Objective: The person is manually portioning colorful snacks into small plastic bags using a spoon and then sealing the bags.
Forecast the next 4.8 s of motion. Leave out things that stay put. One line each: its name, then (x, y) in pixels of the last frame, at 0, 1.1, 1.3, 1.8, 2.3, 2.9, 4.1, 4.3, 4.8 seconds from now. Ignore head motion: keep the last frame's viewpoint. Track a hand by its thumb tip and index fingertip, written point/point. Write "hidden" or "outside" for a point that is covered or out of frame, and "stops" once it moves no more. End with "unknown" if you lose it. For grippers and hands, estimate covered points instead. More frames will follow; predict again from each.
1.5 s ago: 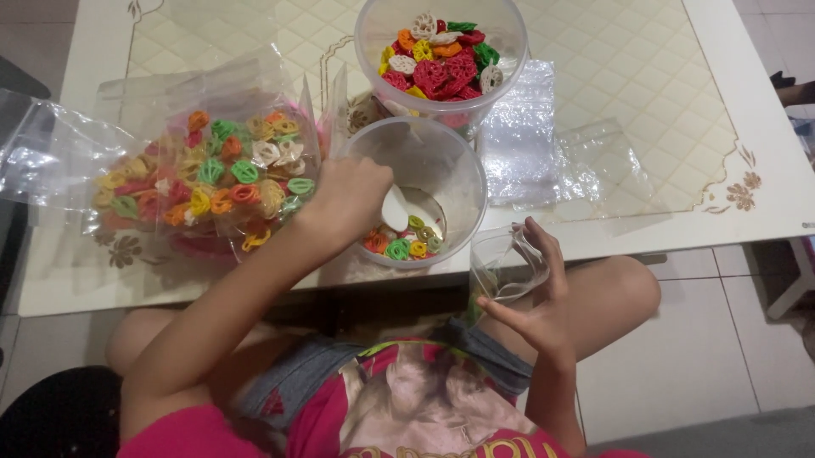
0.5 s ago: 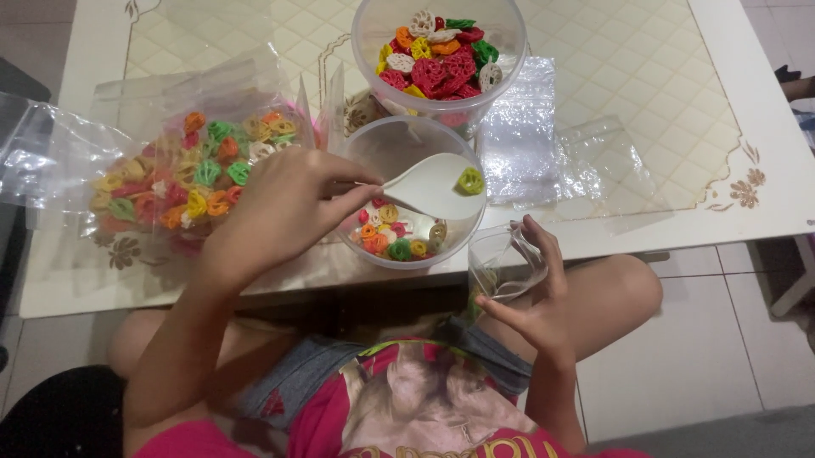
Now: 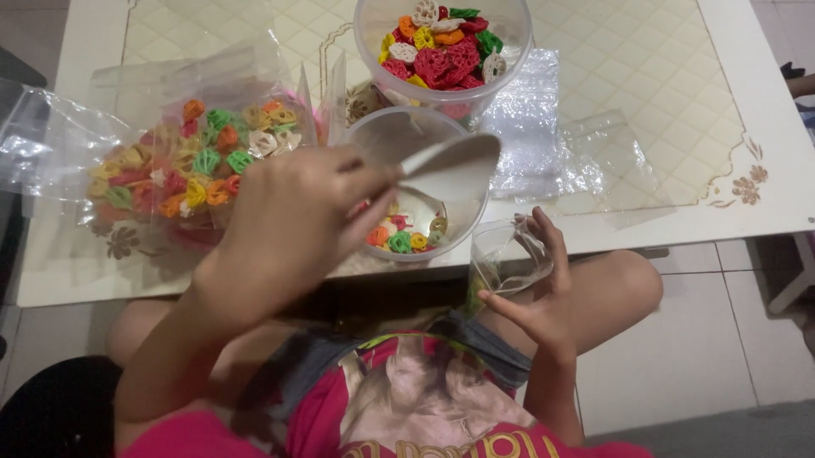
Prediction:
white plastic spoon: (430, 167) (414, 196) (412, 196) (446, 185) (397, 192) (413, 206) (455, 203) (409, 163) (414, 201)
clear zip bag with yellow and green snacks: (506, 262) (506, 264) (505, 266) (501, 261) (507, 264) (508, 263) (502, 267) (506, 269) (507, 334)
left hand: (381, 184)/(384, 178) (379, 188)/(387, 187) (364, 193)/(376, 186) (398, 192)/(406, 186) (375, 179)/(372, 180) (385, 202)/(386, 201) (399, 226)/(406, 205) (363, 183)/(361, 169) (382, 204)/(376, 201)
right hand: (478, 296)/(535, 213) (472, 294)/(536, 215) (470, 297)/(530, 216) (472, 299)/(528, 214) (472, 292)/(535, 213) (473, 294)/(536, 214) (471, 301)/(526, 216) (479, 307)/(533, 218) (532, 394)/(515, 266)

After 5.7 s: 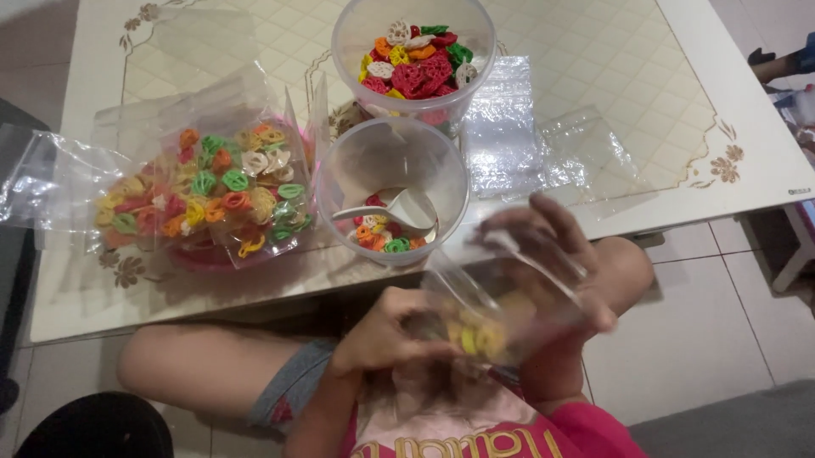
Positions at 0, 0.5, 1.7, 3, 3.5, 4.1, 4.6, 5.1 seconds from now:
clear zip bag with yellow and green snacks: (499, 299) (418, 234) (418, 238) (430, 247) (474, 285) (438, 300) (440, 307) (436, 320)
left hand: (452, 357)/(459, 319) (441, 317)/(426, 261) (442, 306)/(424, 285) (438, 307)/(426, 282) (440, 335)/(436, 304) (420, 297)/(415, 285) (417, 305)/(413, 306) (432, 322)/(431, 316)
right hand: (611, 328)/(535, 196) (437, 310)/(440, 284) (429, 320)/(444, 272) (442, 308)/(454, 281) (490, 322)/(479, 251) (447, 301)/(455, 300) (442, 313)/(454, 307) (442, 326)/(447, 319)

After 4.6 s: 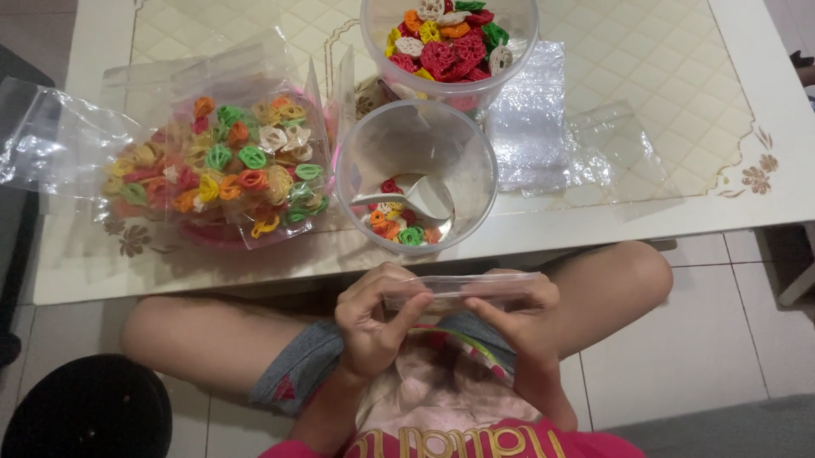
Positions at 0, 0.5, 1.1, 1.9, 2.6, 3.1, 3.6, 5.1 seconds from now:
clear zip bag with yellow and green snacks: (456, 295) (452, 310) (444, 314) (444, 311) (452, 313) (224, 270) (102, 165) (114, 161)
left hand: (433, 293)/(429, 294) (450, 313)/(449, 306) (440, 315)/(435, 309) (438, 317)/(436, 305) (455, 343)/(454, 296) (228, 297)/(193, 278) (107, 160)/(95, 120) (476, 330)/(496, 280)
right hand: (456, 302)/(469, 296) (457, 316)/(462, 309) (461, 320)/(461, 309) (467, 310)/(457, 301) (517, 311)/(495, 307) (562, 323)/(552, 247) (598, 187)/(601, 145) unknown

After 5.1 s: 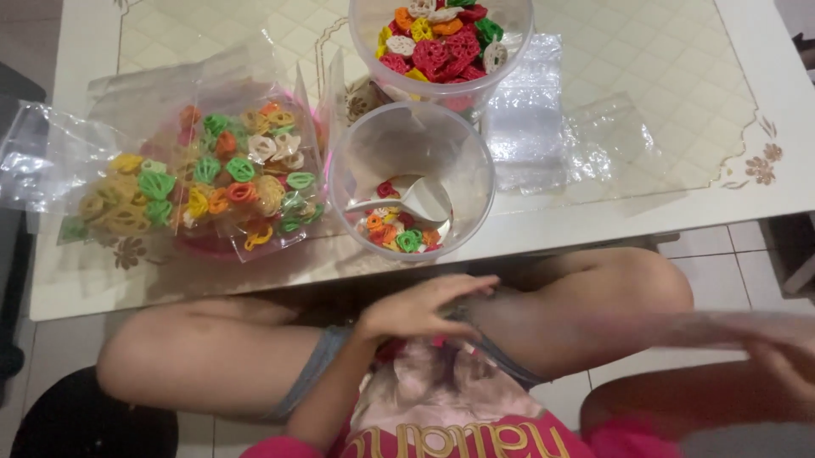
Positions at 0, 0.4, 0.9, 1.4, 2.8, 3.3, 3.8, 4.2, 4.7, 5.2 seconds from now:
clear zip bag: hidden (523, 295) (470, 306) (466, 300) (466, 308) (462, 308) (458, 308) (448, 304) (445, 295) (437, 297)
left hand: (473, 339)/(492, 287) (417, 331)/(464, 325) (433, 330)/(431, 336) (437, 328)/(440, 320) (433, 332)/(446, 319) (431, 321)/(443, 320) (436, 333)/(434, 322) (430, 305)/(414, 317) (412, 310)/(385, 323) (439, 350)/(447, 332)

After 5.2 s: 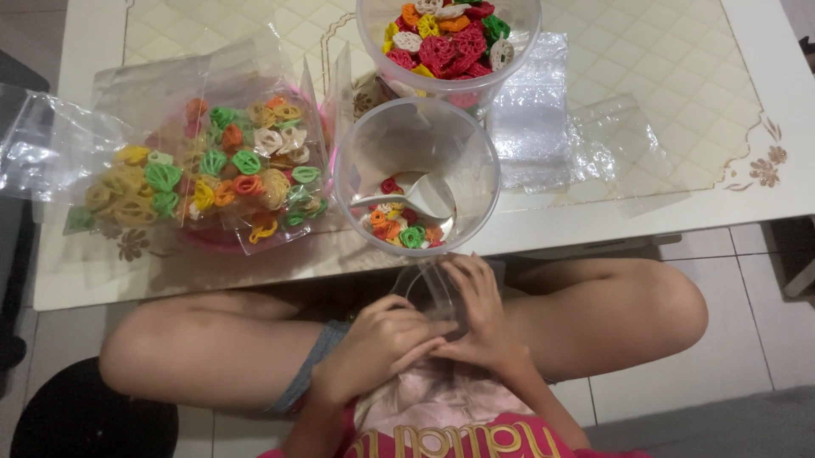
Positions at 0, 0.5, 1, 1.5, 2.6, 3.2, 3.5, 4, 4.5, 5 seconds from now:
white plastic spoon: (413, 197) (413, 197) (413, 197) (426, 192) (407, 189) (424, 190) (424, 186) (431, 172) (460, 206) (403, 184)
clear zip bag: (439, 294) (426, 294) (453, 302) (505, 284) (519, 274) (518, 272) (514, 271) (510, 258) stops
left hand: (440, 346)/(448, 329) (422, 344)/(435, 321) (463, 369)/(460, 330) (405, 210)/(401, 196) (399, 210)/(383, 187) (394, 192)/(401, 192) (388, 190)/(394, 188) (357, 198)/(383, 169) (378, 210)/(411, 196) (380, 181)/(387, 192)
right hand: (422, 345)/(442, 264) (437, 341)/(447, 261) (437, 368)/(460, 257) (460, 327)/(539, 237) (476, 315)/(546, 231) (467, 310)/(545, 227) (465, 310)/(538, 226) (467, 305)/(534, 217) (466, 299)/(533, 212) (457, 293)/(535, 207)

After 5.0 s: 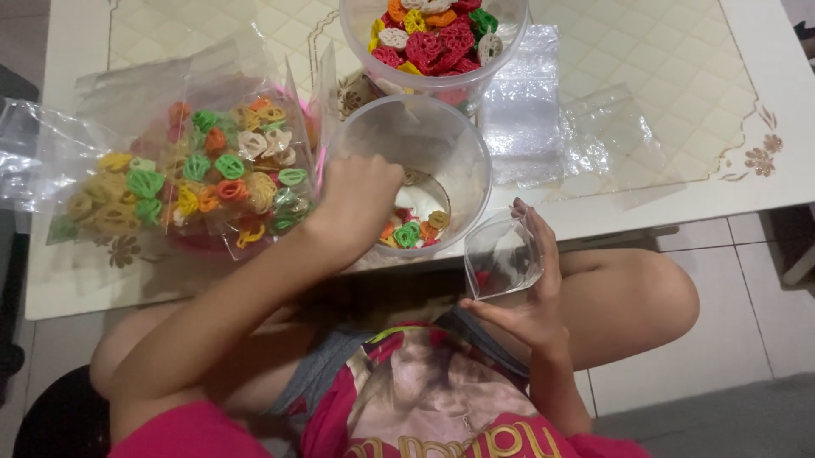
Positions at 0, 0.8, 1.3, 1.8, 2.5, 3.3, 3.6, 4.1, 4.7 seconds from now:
white plastic spoon: (395, 186) (426, 172) (441, 200) (396, 174) (429, 194) (462, 201) (443, 153) (399, 180) (421, 185)
clear zip bag: (502, 258) (503, 255) (498, 256) (520, 250) (530, 249) (511, 261) (517, 253) (522, 253) (527, 252)
left hand: (372, 183)/(380, 194) (373, 195)/(392, 181) (341, 247)/(382, 205) (355, 178)/(361, 180) (397, 187)/(408, 187) (354, 204)/(403, 187) (359, 167)/(400, 155) (383, 165)/(383, 179) (380, 183)/(392, 180)
right hand: (453, 297)/(530, 207) (457, 301)/(528, 208) (459, 300)/(520, 208) (469, 292)/(551, 203) (478, 290)/(560, 202) (470, 300)/(535, 209) (473, 300)/(545, 206) (472, 293)/(550, 204) (476, 294)/(554, 205)

